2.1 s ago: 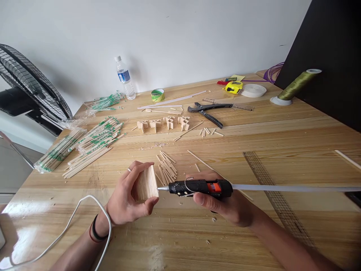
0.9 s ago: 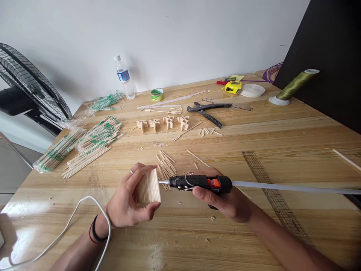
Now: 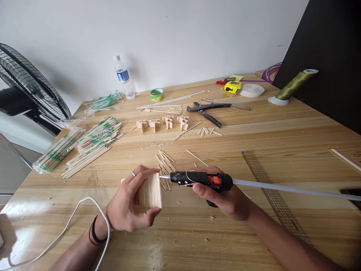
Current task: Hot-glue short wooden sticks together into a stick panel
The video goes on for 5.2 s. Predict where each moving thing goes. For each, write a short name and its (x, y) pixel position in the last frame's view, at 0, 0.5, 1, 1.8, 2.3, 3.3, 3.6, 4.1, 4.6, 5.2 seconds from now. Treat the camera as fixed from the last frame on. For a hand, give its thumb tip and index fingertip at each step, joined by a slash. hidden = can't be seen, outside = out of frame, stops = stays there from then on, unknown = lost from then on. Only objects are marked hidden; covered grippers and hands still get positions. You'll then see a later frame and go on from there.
black hot glue gun: (200, 180) (200, 179) (201, 164) (188, 162) (196, 161) stops
wooden stick panel: (147, 191) (146, 192) (141, 182) (140, 188) (138, 189) (140, 189) (141, 188) (141, 188) (146, 194) (149, 197)
short wooden stick: hidden hidden hidden hidden (160, 181) (160, 176) (160, 175) (160, 176) (170, 184) (167, 194)
left hand: (158, 206)/(161, 172) (157, 208)/(161, 172) (154, 188)/(154, 166) (154, 193)/(152, 176) (155, 193)/(152, 177) (158, 193)/(153, 180) (158, 191)/(156, 180) (158, 193)/(157, 177) (159, 202)/(159, 184) (163, 208)/(165, 181)
right hand: (191, 188)/(193, 194) (190, 183)/(207, 194) (187, 165)/(199, 177) (194, 168)/(188, 158) (172, 193)/(157, 178) (179, 193)/(162, 189) (179, 193)/(161, 188) (180, 192)/(161, 188) (172, 189)/(166, 179) (170, 208)/(160, 179)

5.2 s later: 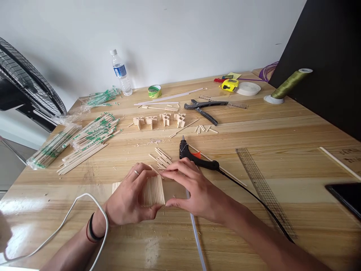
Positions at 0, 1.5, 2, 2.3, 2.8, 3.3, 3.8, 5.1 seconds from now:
left hand: (158, 203)/(160, 177) (158, 202)/(159, 188) (161, 216)/(162, 190) (160, 209)/(167, 192) (161, 219)/(173, 197) (160, 219)/(173, 197) (159, 218)/(172, 190) (150, 181)/(155, 183)
right hand: (165, 202)/(156, 174) (173, 177)/(169, 181) (173, 178)/(170, 184) (167, 189)/(168, 186) (168, 191)/(172, 199) (168, 192)/(170, 199) (171, 187)/(167, 195) (199, 151)/(197, 160)

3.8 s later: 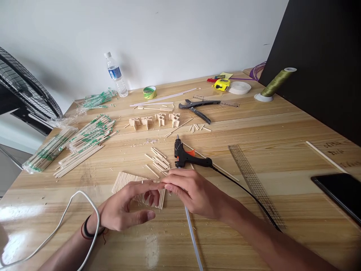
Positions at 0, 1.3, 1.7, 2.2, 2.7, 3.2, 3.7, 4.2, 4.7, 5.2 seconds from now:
black hot glue gun: (186, 156) (186, 156) (184, 156) (188, 146) (191, 148) (188, 152) (186, 154) (185, 156) (186, 159) (183, 160)
left hand: (155, 216)/(167, 188) (146, 181)/(150, 183) (142, 174)/(143, 177) (133, 169)/(128, 179) (131, 166)/(125, 181) (132, 166)/(124, 182) (134, 167)/(124, 181) (140, 173)/(132, 181) (132, 167)/(126, 188) (137, 172)/(130, 181)
right hand: (166, 185)/(162, 193) (191, 150)/(190, 159) (192, 160)/(190, 151) (193, 157)/(191, 147) (181, 157)/(189, 161) (178, 158)/(184, 164) (178, 159)/(190, 169) (176, 163)/(189, 171) stops

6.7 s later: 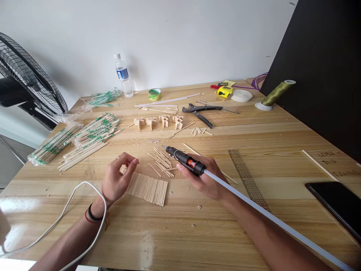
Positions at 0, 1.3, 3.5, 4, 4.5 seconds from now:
black hot glue gun: (186, 160) (184, 160) (182, 157) (180, 156) (181, 154)

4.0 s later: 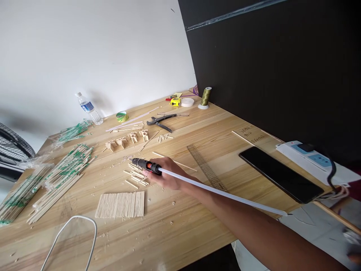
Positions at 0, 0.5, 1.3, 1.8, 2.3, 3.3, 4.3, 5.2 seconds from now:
wooden stick panel: (120, 205) (120, 205) (120, 205) (120, 205) (120, 210) (120, 208) (121, 212) (118, 214)
right hand: (145, 172)/(153, 177) (145, 170)/(153, 175) (156, 173)/(155, 174) stops

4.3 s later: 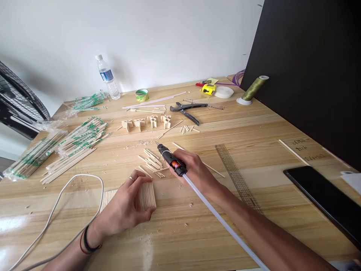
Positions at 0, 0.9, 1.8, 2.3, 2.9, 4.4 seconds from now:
left hand: (150, 206)/(155, 183) (153, 197)/(155, 185) (144, 188)/(143, 200) (141, 191)/(138, 202) (143, 190)/(141, 201) (143, 191)/(142, 198)

